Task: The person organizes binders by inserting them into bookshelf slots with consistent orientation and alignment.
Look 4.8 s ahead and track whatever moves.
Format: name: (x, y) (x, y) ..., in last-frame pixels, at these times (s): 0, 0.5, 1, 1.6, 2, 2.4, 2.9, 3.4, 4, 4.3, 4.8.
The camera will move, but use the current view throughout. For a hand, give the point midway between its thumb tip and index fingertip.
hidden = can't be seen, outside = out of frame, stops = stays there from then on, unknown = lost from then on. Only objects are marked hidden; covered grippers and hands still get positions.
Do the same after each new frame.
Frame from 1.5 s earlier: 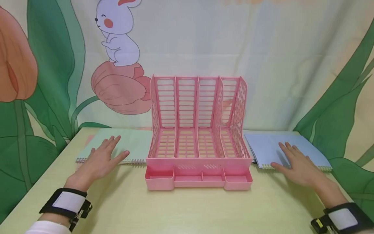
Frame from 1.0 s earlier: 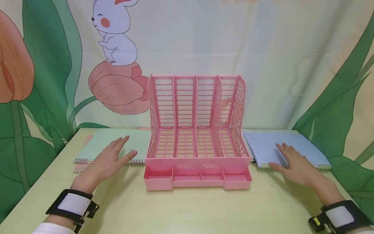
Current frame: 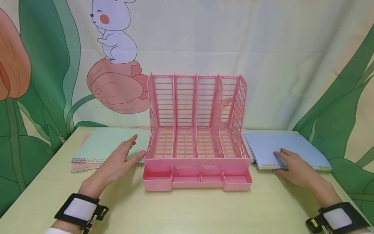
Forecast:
blue binder with yellow rings: (285, 148) (285, 147) (285, 147) (284, 145) (282, 141) (281, 139) (274, 133) (271, 128) (272, 123) (274, 121) (277, 121)
left hand: (142, 140) (147, 142) (151, 144) stops
right hand: (261, 158) (261, 158) (262, 159) (261, 154) (262, 149) (262, 144) (265, 142) (265, 139) (265, 133) (267, 131) (270, 128)

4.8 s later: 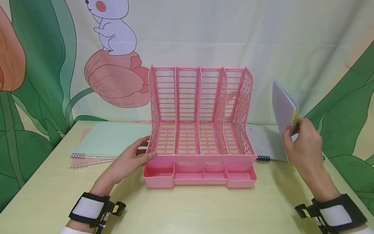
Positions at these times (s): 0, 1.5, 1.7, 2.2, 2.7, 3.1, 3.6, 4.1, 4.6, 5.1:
blue binder with yellow rings: (284, 117) (286, 118) (286, 119) (286, 119) (284, 120) (281, 120) (284, 119) (288, 118) (290, 117) (292, 114)
right hand: (276, 124) (285, 121) (286, 121) (288, 123) (284, 128) (279, 133) (281, 133) (285, 131) (289, 129) (294, 127)

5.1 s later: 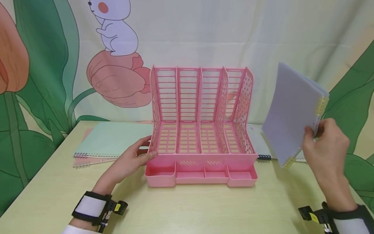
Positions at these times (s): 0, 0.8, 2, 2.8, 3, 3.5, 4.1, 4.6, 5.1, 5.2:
blue binder with yellow rings: (293, 113) (292, 106) (286, 97) (260, 92) (251, 92) (237, 94) (230, 96) (223, 95) (220, 95) (219, 95)
right hand: (294, 127) (296, 122) (293, 118) (268, 110) (262, 108) (248, 106) (238, 104) (231, 100) (227, 100) (226, 100)

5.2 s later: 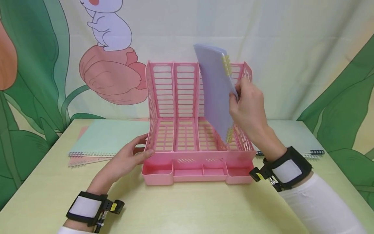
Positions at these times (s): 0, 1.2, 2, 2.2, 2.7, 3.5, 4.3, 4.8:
blue binder with yellow rings: (217, 92) (214, 94) (209, 95) (209, 96) (208, 98) (207, 106) (205, 107) (206, 110)
right hand: (224, 96) (216, 99) (206, 105) (205, 105) (204, 106) (202, 114) (198, 119) (202, 121)

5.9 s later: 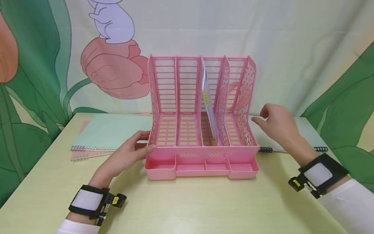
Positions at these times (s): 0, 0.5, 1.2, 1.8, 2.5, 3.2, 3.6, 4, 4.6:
gray-white binder with black rings: (304, 133) (304, 133) (304, 133) (304, 133) (304, 133) (290, 131) (291, 131) (292, 129) (289, 127)
right hand: (245, 119) (252, 128) (259, 134) (259, 141) (257, 142) (258, 144) (259, 143) (261, 140) (264, 136)

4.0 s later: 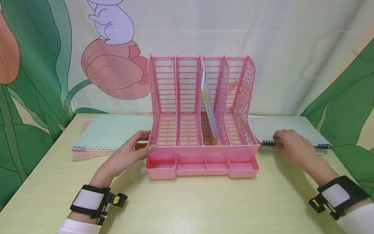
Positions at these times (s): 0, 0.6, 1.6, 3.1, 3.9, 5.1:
gray-white binder with black rings: (289, 128) (285, 125) (281, 121) (272, 114) (273, 105) (282, 105)
right hand: (261, 140) (264, 135) (265, 133) (264, 125) (267, 121) (273, 114)

